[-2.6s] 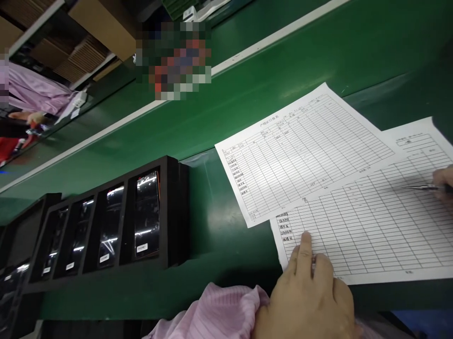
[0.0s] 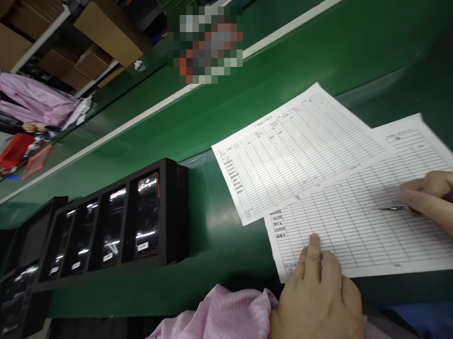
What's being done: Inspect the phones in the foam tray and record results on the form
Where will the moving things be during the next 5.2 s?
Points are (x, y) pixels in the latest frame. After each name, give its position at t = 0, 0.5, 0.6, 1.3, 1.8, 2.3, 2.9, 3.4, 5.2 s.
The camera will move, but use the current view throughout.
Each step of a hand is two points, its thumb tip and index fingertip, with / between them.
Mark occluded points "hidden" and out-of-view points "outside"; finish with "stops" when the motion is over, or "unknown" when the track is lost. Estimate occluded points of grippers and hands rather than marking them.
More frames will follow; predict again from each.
clear ballpoint pen: (407, 208) outside outside outside outside hidden (413, 329) outside outside
printed inspection form: (294, 153) (294, 153) (294, 153) (294, 153) (290, 157) (286, 180) (236, 158) (264, 169) (259, 171)
printed inspection form: (365, 212) (365, 212) (365, 212) (365, 212) (365, 212) (365, 212) (339, 203) (353, 205) (353, 205)
left hand: (355, 284)/(338, 282) (398, 271)/(382, 262) (398, 268)/(384, 260) (399, 276)/(384, 264) (263, 204)/(247, 178) (258, 216)/(240, 183) (234, 197)/(226, 178) (249, 213)/(244, 189) (295, 251)/(286, 216)
right hand: (393, 193)/(436, 215) (404, 205)/(442, 231) (406, 205)/(443, 232) (401, 205)/(442, 231) outside outside (359, 263)/(350, 232) (415, 267)/(390, 252) (364, 239)/(382, 268)

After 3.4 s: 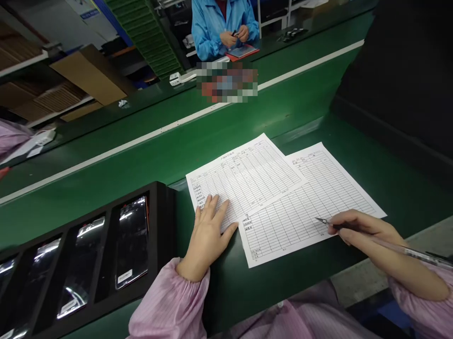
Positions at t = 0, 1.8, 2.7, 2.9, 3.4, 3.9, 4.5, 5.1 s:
clear ballpoint pen: (386, 244) (357, 234) (338, 231) (341, 232) (362, 232) stops
left hand: (236, 221)/(230, 202) (276, 244)/(266, 218) (278, 249)/(264, 219) (278, 249)/(265, 219) (276, 240)/(265, 217) stops
right hand: (338, 224)/(328, 222) (315, 218)/(329, 237) (314, 223)/(323, 236) (314, 221)/(325, 236) (314, 218)/(333, 236) (317, 217)/(337, 234) stops

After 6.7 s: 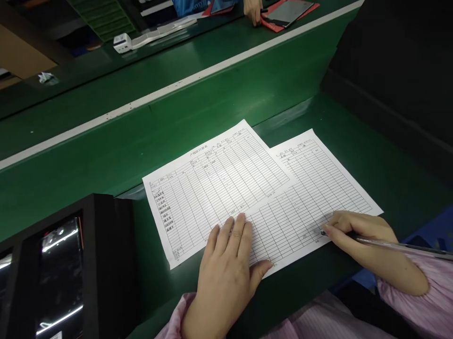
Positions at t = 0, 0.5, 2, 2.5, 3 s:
clear ballpoint pen: (389, 245) (386, 247) hidden hidden outside
printed inspection form: (215, 190) (215, 190) (215, 190) (225, 281) (269, 261)
printed inspection form: (299, 203) (299, 203) hidden hidden (325, 247)
left hand: (271, 257)/(250, 224) (269, 257)/(250, 223) (229, 274)/(202, 231) outside/(202, 297) outside/(263, 270)

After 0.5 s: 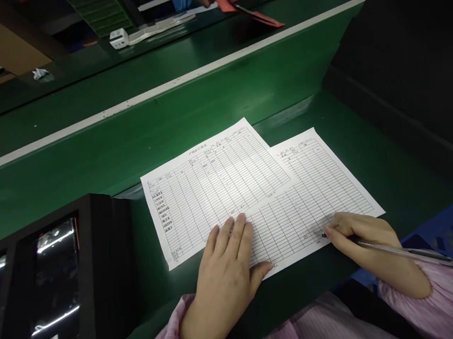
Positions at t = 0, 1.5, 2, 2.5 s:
clear ballpoint pen: (389, 249) hidden hidden outside
printed inspection form: (214, 190) (214, 190) (228, 272) (270, 255)
printed inspection form: (300, 203) hidden hidden (353, 321)
left hand: (270, 258)/(250, 224) (229, 275)/(202, 231) outside/(201, 298) outside/(263, 272)

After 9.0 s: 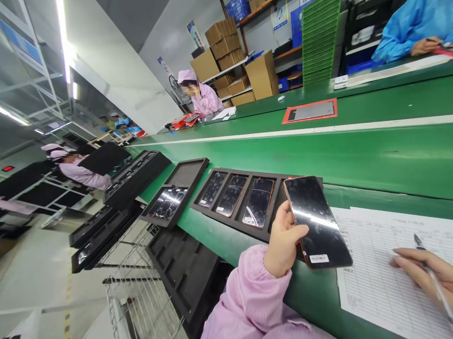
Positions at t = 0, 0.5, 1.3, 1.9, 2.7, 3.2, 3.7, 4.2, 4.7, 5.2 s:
clear ballpoint pen: hidden (448, 327) (435, 338) outside outside outside outside outside outside outside
black phone with orange edge: (316, 222) (343, 242) (332, 245) (293, 209) stops
left hand: (312, 229)/(298, 202) (345, 249)/(316, 210) (336, 244)/(314, 212) (287, 205)/(286, 196) (387, 338)/(379, 311) outside/(368, 315) (385, 334)/(361, 314) (383, 324)/(359, 301) (381, 324)/(359, 302) (392, 322)/(368, 301)

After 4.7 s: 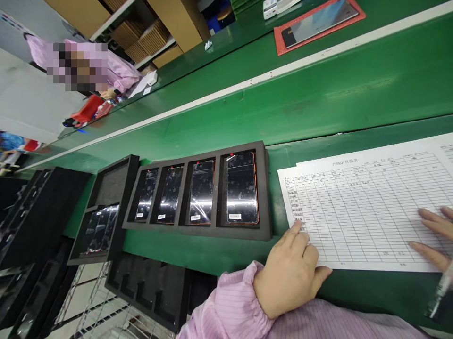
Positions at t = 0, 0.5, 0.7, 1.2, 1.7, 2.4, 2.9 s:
clear ballpoint pen: (443, 282) (449, 273) outside outside outside outside outside
left hand: (332, 271)/(314, 258) (340, 264)/(321, 252) (352, 263)/(332, 249) (386, 260)/(367, 245) (394, 256)/(378, 243) (377, 246)/(377, 241) (379, 248)/(376, 239)
right hand: (420, 242)/(412, 223) (422, 242)/(414, 219) (426, 244)/(417, 218) (426, 240)/(420, 220) outside (391, 194)/(387, 200) (400, 190)/(414, 207)

